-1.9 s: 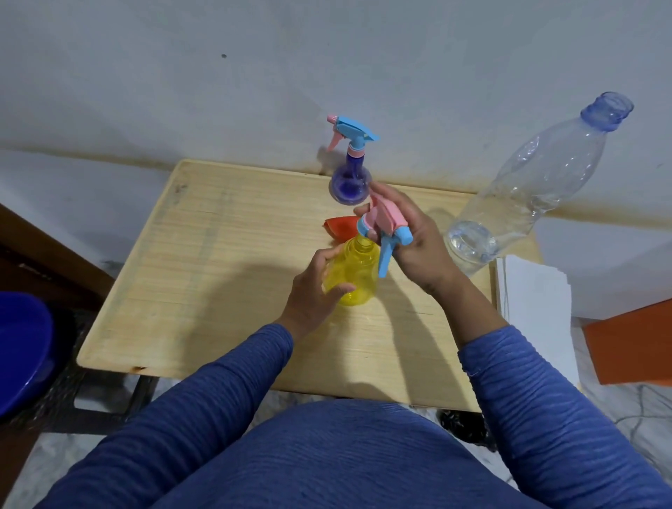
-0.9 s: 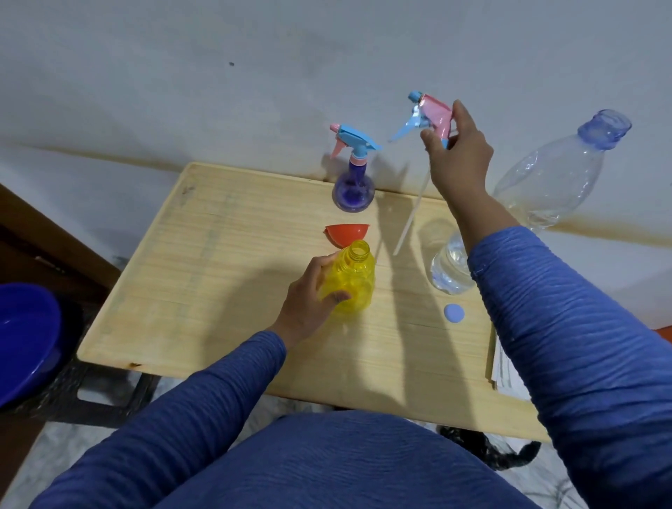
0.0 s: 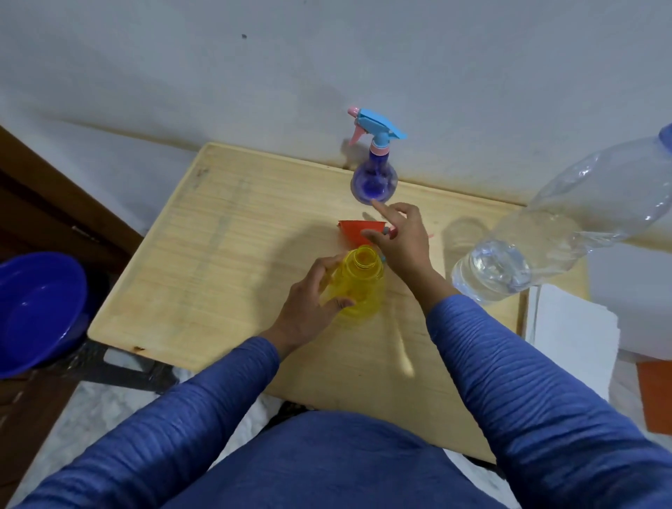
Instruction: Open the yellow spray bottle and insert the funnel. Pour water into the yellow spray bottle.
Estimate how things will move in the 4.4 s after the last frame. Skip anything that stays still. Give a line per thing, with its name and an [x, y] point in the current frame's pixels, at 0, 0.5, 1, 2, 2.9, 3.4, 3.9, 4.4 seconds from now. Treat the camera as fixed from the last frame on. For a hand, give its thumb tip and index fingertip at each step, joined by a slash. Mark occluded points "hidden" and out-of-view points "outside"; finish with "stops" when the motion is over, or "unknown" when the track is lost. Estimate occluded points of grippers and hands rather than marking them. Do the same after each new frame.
pink spray nozzle with blue trigger: [428, 214] [419, 244] stops
red funnel: [359, 232] [365, 201] [379, 222] [372, 235] stops
clear plastic water bottle: [572, 215] [572, 215] [572, 215] [568, 221] [491, 225] [512, 207] [543, 188] [548, 182]
right hand: [364, 228]/[377, 199] [386, 206]/[386, 187] [405, 241]/[399, 215] [521, 215]/outside [467, 248]/[437, 157] [506, 236]/[438, 187] [511, 231]/[428, 197] [510, 222]/[424, 197]

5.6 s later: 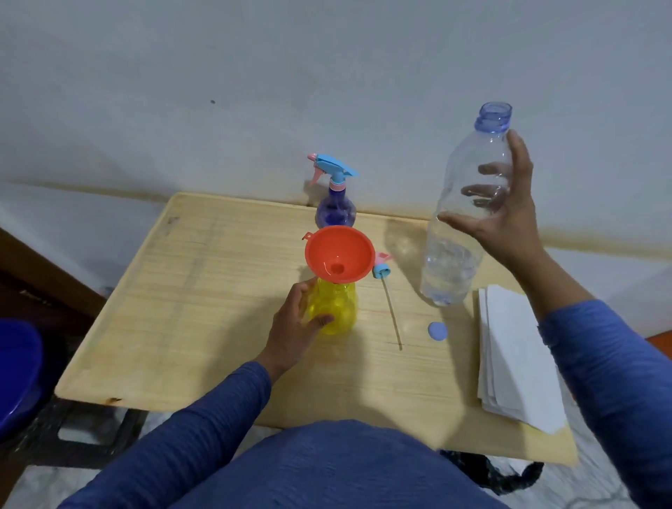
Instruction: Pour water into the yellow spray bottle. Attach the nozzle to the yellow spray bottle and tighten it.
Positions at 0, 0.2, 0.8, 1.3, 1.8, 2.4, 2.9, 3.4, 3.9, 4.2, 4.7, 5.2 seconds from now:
pink spray nozzle with blue trigger: [381, 263] [381, 263] [381, 263] [381, 263] [381, 263] [381, 263] [364, 258] [377, 203] [404, 118] [398, 133] [361, 196] [339, 250]
red funnel: [339, 254] [339, 254] [339, 254] [342, 252] [347, 223] [313, 262] stops
right hand: [439, 220]/[503, 135] [431, 223]/[512, 149] [460, 242]/[539, 216] [331, 282]/[343, 253] [358, 219]/[357, 218] [316, 252]/[318, 254] [368, 268]/[373, 247] [386, 214]/[399, 177] [375, 153]/[419, 103] [370, 168]/[417, 118] [338, 228]/[369, 183] [329, 269]/[341, 235]

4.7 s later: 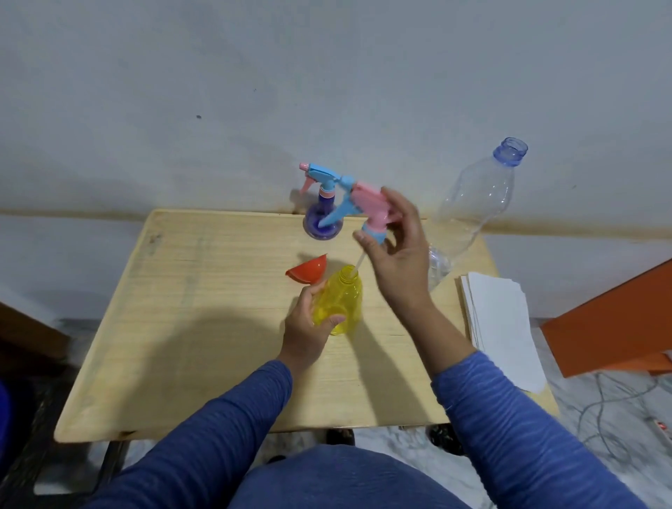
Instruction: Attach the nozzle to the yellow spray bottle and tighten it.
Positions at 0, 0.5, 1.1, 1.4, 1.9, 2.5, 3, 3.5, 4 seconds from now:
pink spray nozzle with blue trigger: [370, 203] [347, 253] [339, 255] [341, 249] [336, 245] [362, 250] stops
right hand: [355, 233]/[381, 191] [343, 272]/[354, 239] [344, 280]/[351, 241] [351, 277]/[351, 231] [353, 279]/[347, 238] [343, 279]/[343, 250] [335, 282]/[340, 246] [343, 277]/[341, 245] [335, 276]/[342, 240]

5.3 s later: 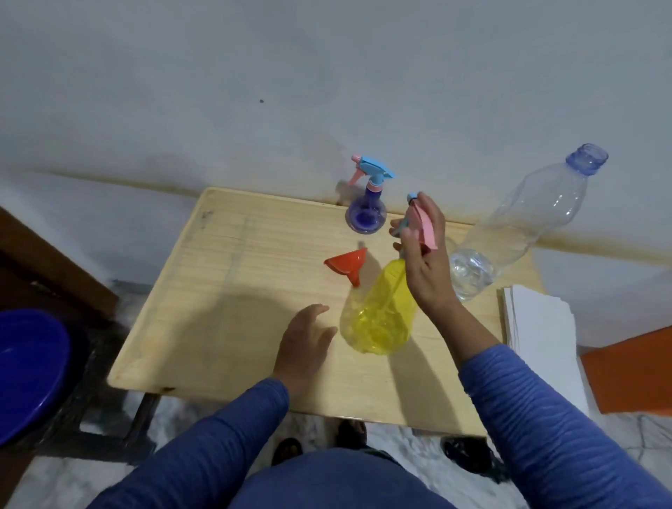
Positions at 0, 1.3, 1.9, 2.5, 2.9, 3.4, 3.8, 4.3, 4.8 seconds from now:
yellow spray bottle: [385, 313] [386, 339] [376, 301] [377, 300] [370, 276] [320, 193] [301, 186] [294, 192] [293, 194]
pink spray nozzle with blue trigger: [421, 224] [360, 257] [399, 253] [391, 251] [379, 221] [318, 127] [300, 132] [288, 138] [283, 138]
left hand: [332, 328]/[326, 307] [272, 327]/[253, 309] [380, 311]/[361, 274] [379, 311]/[362, 274] [378, 288]/[352, 253] [326, 200]/[299, 172] [302, 196]/[285, 170] [296, 198]/[279, 176] [286, 204]/[263, 186]
right hand: [404, 227]/[418, 193] [356, 252]/[340, 239] [383, 275]/[381, 238] [385, 306]/[406, 275] [380, 279]/[398, 248] [330, 191]/[341, 162] [306, 184]/[317, 163] [297, 190]/[304, 166] [322, 200]/[331, 191]

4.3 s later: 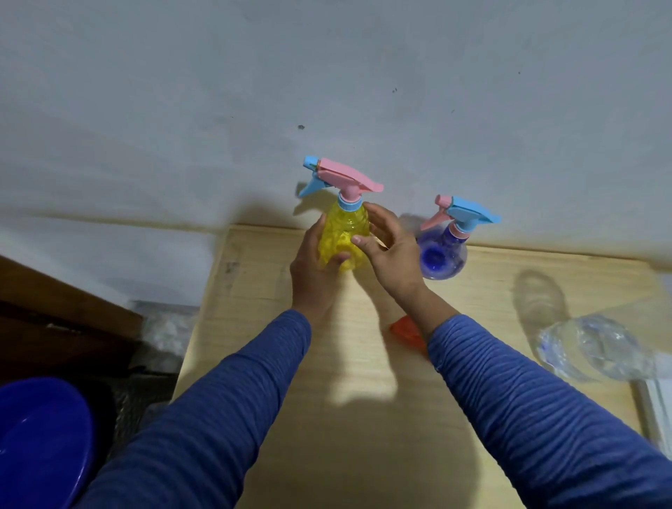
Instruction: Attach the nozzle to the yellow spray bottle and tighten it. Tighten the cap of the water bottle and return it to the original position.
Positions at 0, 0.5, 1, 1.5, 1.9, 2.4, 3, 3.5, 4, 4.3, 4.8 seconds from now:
clear plastic water bottle: [625, 341] [625, 341] [625, 341] [625, 341] [625, 341] outside outside outside outside outside outside
blue bottle cap: [619, 446] [619, 446] [619, 446] [619, 446] [619, 446] [624, 443] outside outside outside outside outside
left hand: [350, 249]/[324, 218] [337, 260]/[303, 230] [356, 290]/[333, 282] [495, 356]/[465, 325] outside/[667, 295] outside outside outside outside outside outside
right hand: [352, 242]/[360, 207] [388, 255]/[396, 235] [459, 299]/[477, 286] [613, 395]/[639, 390] outside [617, 443]/[645, 407] outside outside outside outside outside

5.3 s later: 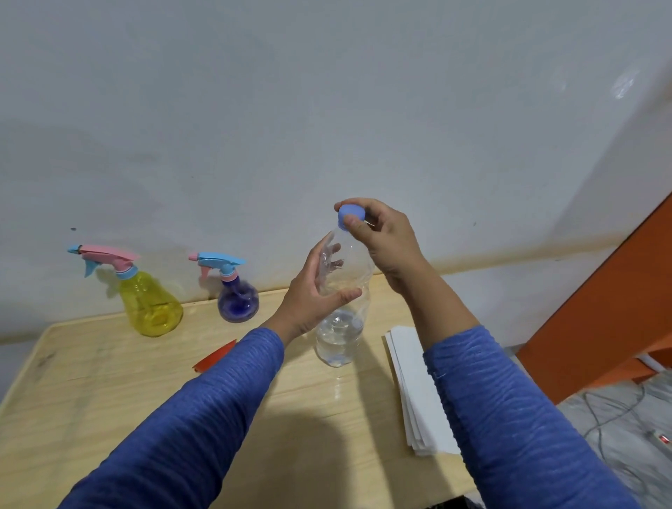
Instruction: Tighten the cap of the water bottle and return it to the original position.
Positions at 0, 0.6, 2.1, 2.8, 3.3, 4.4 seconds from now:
red funnel: [214, 357] [214, 357] [219, 354] [292, 295] [295, 296] [286, 297]
clear plastic water bottle: [344, 283] [341, 290] [311, 287] [336, 215] [334, 217] [333, 232]
blue bottle cap: [351, 215] [353, 219] [332, 210] [350, 161] [342, 169] [344, 164]
left hand: [364, 289]/[335, 234] [365, 291]/[336, 239] [221, 355]/[221, 325] [303, 303]/[282, 286] [305, 301]/[283, 295] [341, 334]/[342, 320]
right hand: [342, 218]/[340, 208] [330, 214]/[343, 211] [301, 285]/[339, 232] [327, 227]/[358, 178] [322, 230]/[354, 183] [398, 340]/[417, 349]

